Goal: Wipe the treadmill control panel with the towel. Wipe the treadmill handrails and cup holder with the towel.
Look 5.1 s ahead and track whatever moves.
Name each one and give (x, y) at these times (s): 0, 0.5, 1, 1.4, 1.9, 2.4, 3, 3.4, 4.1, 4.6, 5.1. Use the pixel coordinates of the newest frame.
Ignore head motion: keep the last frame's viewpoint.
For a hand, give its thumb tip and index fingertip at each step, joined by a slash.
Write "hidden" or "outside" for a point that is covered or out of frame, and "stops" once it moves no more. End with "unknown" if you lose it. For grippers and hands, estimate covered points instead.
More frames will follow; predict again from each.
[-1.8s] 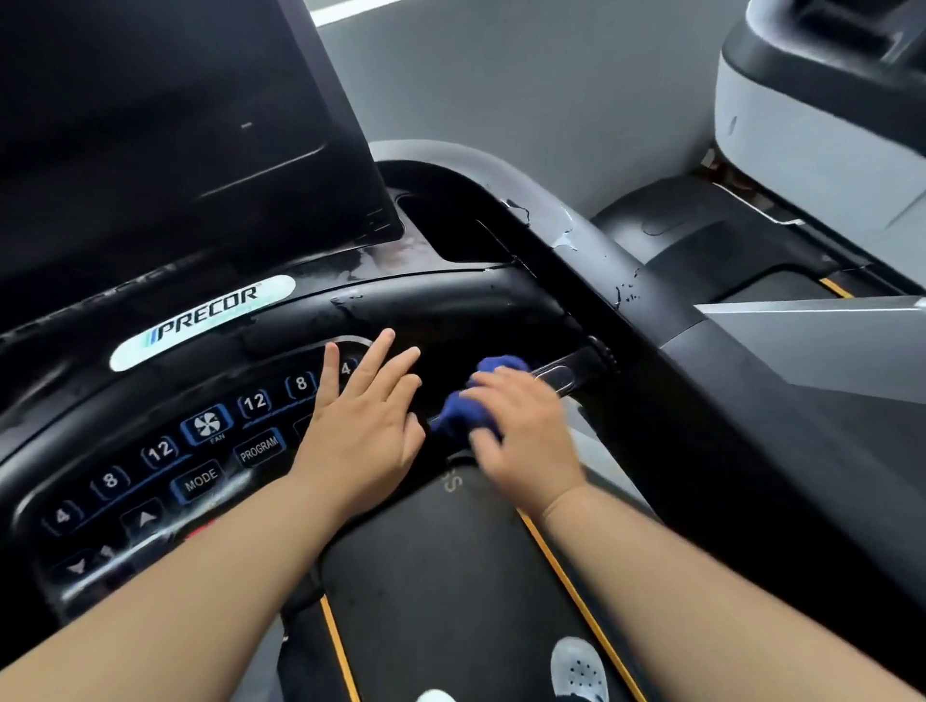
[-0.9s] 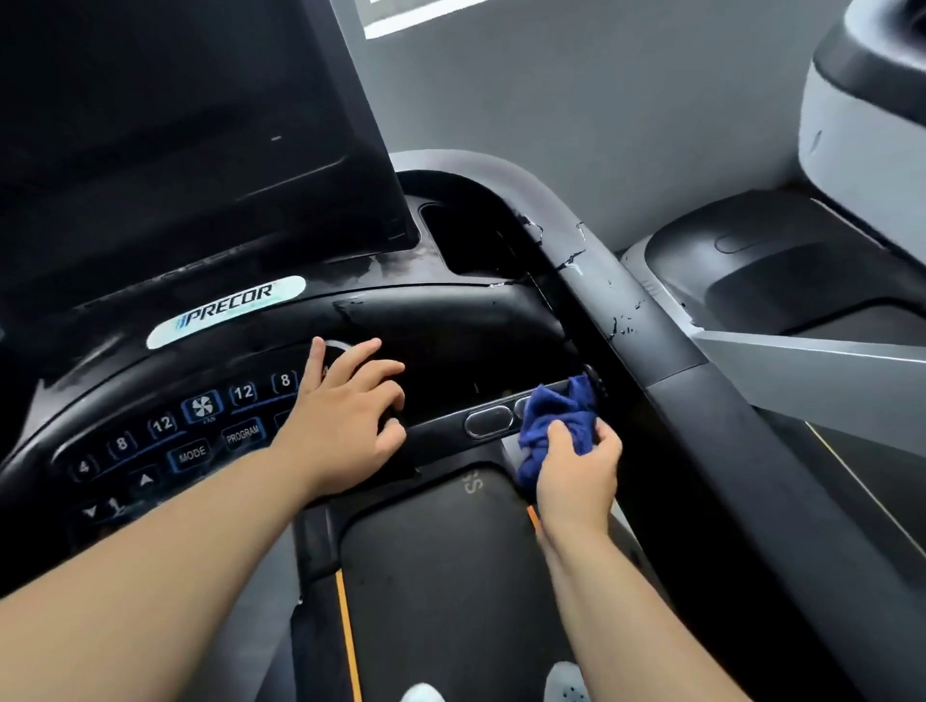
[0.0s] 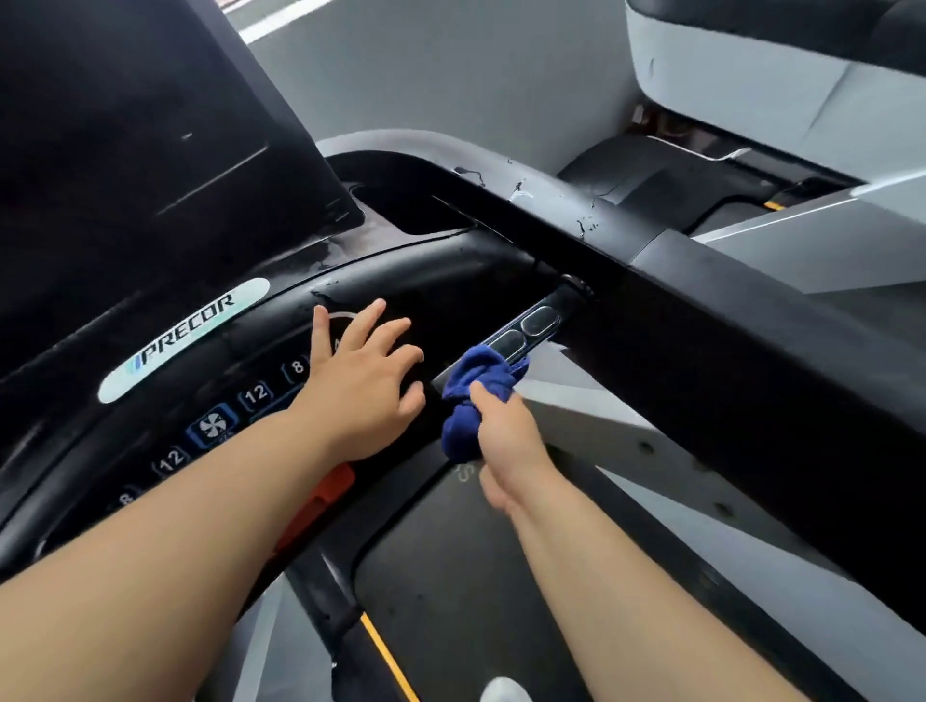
blue towel: (475, 394) (484, 416) (525, 362) (520, 382) (547, 292) (479, 380) (507, 307) (423, 351) (127, 291) outside outside
left hand: (423, 374)/(424, 342) (422, 381)/(426, 347) (423, 384)/(425, 357) (424, 383)/(428, 353) (422, 382)/(426, 308) (368, 373)/(354, 319) (367, 388)/(354, 322) (368, 378)/(357, 305) (22, 257)/(4, 266) unknown
right hand: (475, 385)/(468, 378) (489, 392)/(489, 388) (536, 361)/(533, 346) (523, 382)/(523, 362) (553, 280)/(542, 252) (445, 342)/(465, 358) (504, 306)/(509, 320) (424, 347)/(425, 370) (176, 313)/(127, 211) outside unknown

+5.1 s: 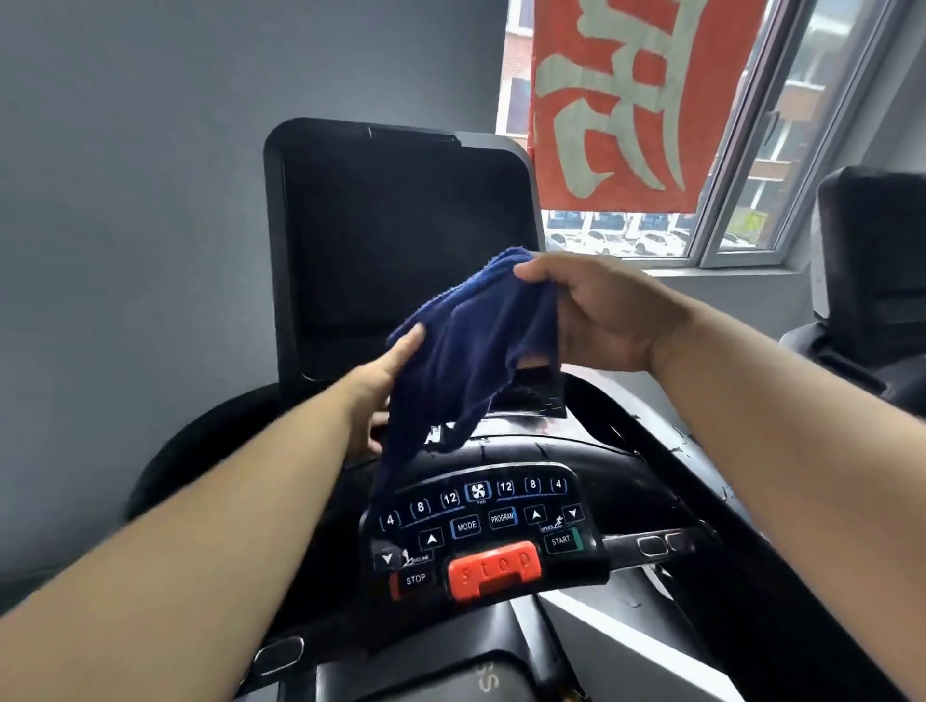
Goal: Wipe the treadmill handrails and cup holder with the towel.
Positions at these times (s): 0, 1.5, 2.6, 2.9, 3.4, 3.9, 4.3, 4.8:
blue towel: (460, 355) (449, 395) (478, 413) (484, 375) (581, 363) (608, 435) (615, 427) (597, 439)
left hand: (431, 329)/(436, 378) (422, 299)/(434, 283) (432, 308)/(428, 312) (475, 296)/(515, 287) (546, 328)/(569, 329) (578, 416)/(577, 383) (607, 423)/(605, 421) (541, 446)/(544, 421)
right hand: (513, 282)/(486, 292) (501, 428)/(487, 368) (516, 306)/(530, 322) (483, 299)/(472, 299) (607, 301)/(595, 293) (628, 394)/(626, 363) (607, 442)/(608, 435) (588, 449)/(581, 437)

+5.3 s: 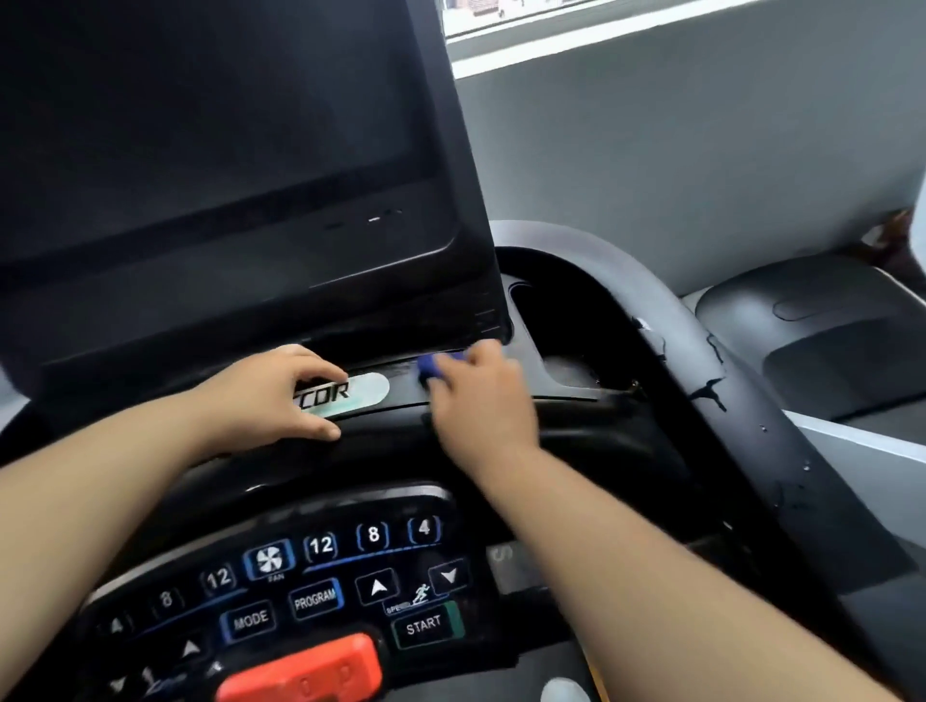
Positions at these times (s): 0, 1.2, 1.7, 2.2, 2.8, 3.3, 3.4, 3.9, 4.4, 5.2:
blue towel: (440, 368) (242, 424) (186, 433) (118, 452) (50, 521) (248, 435) (299, 419) (337, 410) (618, 431) (637, 437)
left hand: (340, 435)/(355, 376) (37, 578)/(70, 487) (38, 577)/(59, 512) (40, 573)/(33, 550) (29, 591)/(48, 539) (74, 503)/(108, 464) (109, 493)/(140, 450) (191, 429)/(237, 415) (436, 406)/(475, 385) (435, 426)/(471, 396)
right hand: (431, 375)/(426, 361) (228, 413)/(248, 392) (178, 442)/(191, 416) (133, 462)/(121, 428) (84, 525)/(38, 535) (299, 446)/(236, 445) (356, 434)/(274, 422) (380, 442)/(325, 411) (602, 472)/(614, 423) (644, 464)/(655, 425)

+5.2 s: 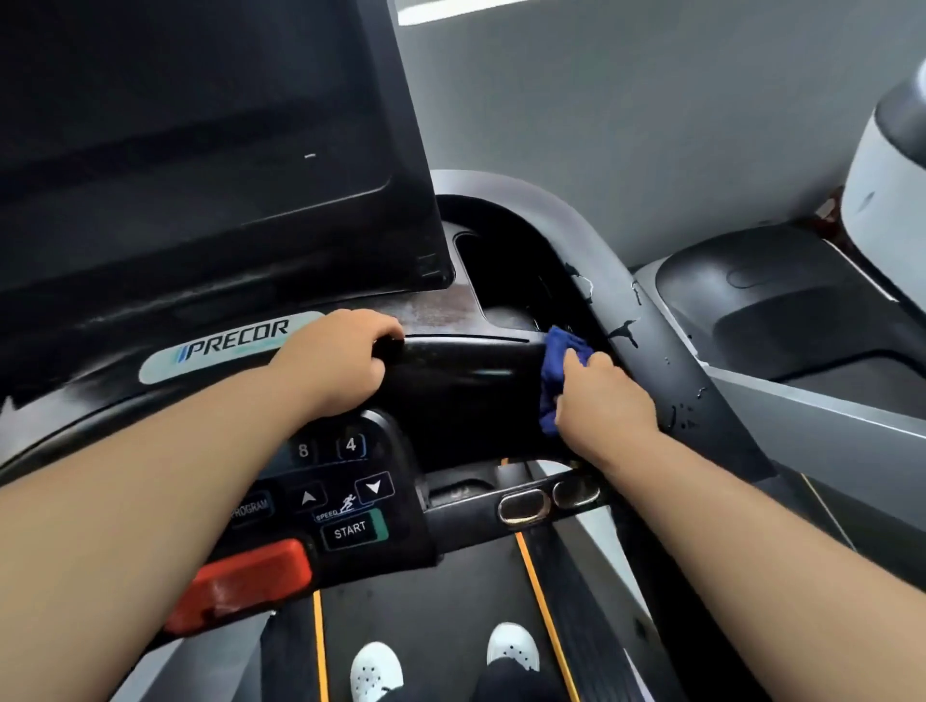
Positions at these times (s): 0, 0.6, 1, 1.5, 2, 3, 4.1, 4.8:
blue towel: (560, 372) (398, 323) (416, 352) (44, 438) (71, 430) outside outside outside
left hand: (368, 357)/(405, 332) (247, 386)/(270, 337) (161, 419)/(190, 376) outside outside outside outside outside/(3, 327)
right hand: (564, 395)/(577, 361) (413, 355)/(406, 331) (415, 375)/(425, 343) (61, 447)/(56, 409) (71, 452)/(74, 411) (38, 447)/(41, 401) (44, 461)/(19, 399) (25, 431)/(60, 415)

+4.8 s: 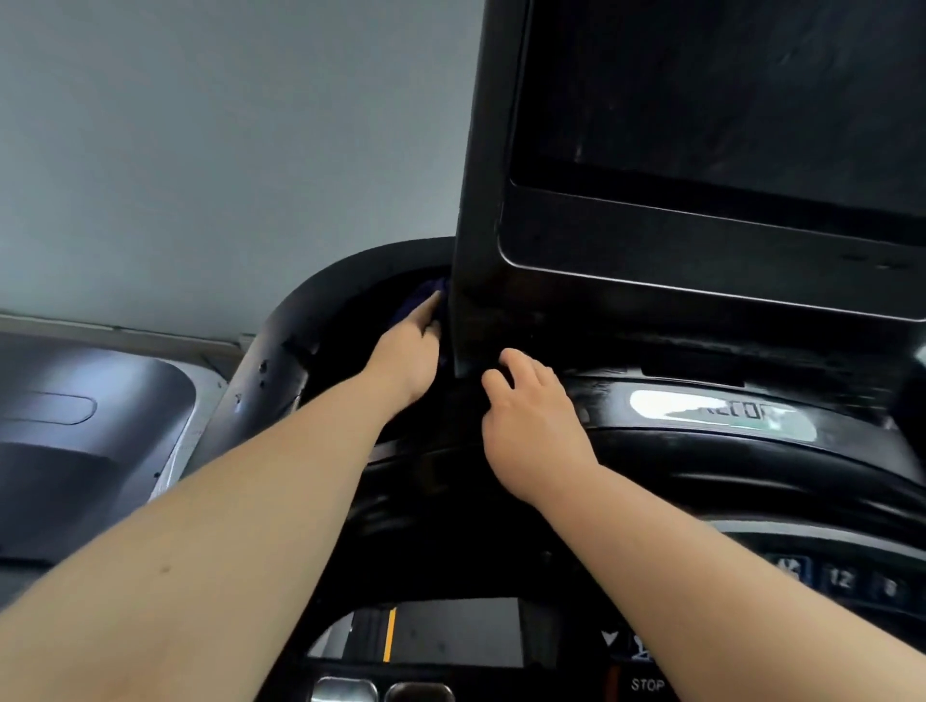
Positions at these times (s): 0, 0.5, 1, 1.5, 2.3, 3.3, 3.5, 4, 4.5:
blue towel: (422, 304) (409, 428) (421, 460) (414, 451) (389, 531) (411, 511) (390, 547) (351, 558) (312, 568)
left hand: (436, 317)/(442, 287) (417, 462)/(435, 407) (430, 558)/(454, 470) (393, 485)/(400, 404) (294, 473)/(288, 415) (246, 430)/(261, 403) (244, 460)/(278, 429) (234, 483)/(268, 456) (224, 488)/(267, 457)
right hand: (495, 414)/(495, 403) (492, 406)/(486, 367) (527, 454)/(505, 392) (435, 492)/(443, 436) (387, 527)/(380, 477) (452, 545)/(430, 522) (415, 559)/(397, 533) (340, 575)/(319, 525) (332, 578)/(319, 546)

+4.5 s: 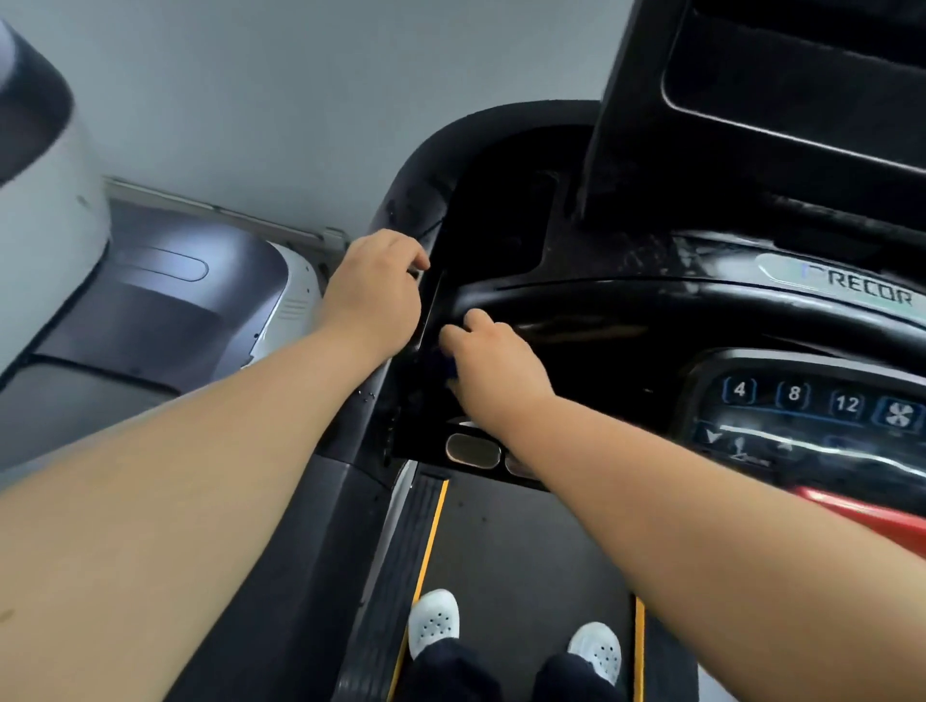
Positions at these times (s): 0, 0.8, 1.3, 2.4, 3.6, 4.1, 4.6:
blue towel: (446, 362) (435, 385) (527, 426) (606, 333) outside outside hidden
left hand: (389, 277)/(419, 262) (394, 269)/(417, 264) (396, 266)/(418, 264) (582, 361)/(595, 257) outside outside outside
right hand: (461, 372)/(452, 346) (449, 393)/(460, 386) (520, 415)/(515, 419) (595, 340)/(608, 292) outside outside outside

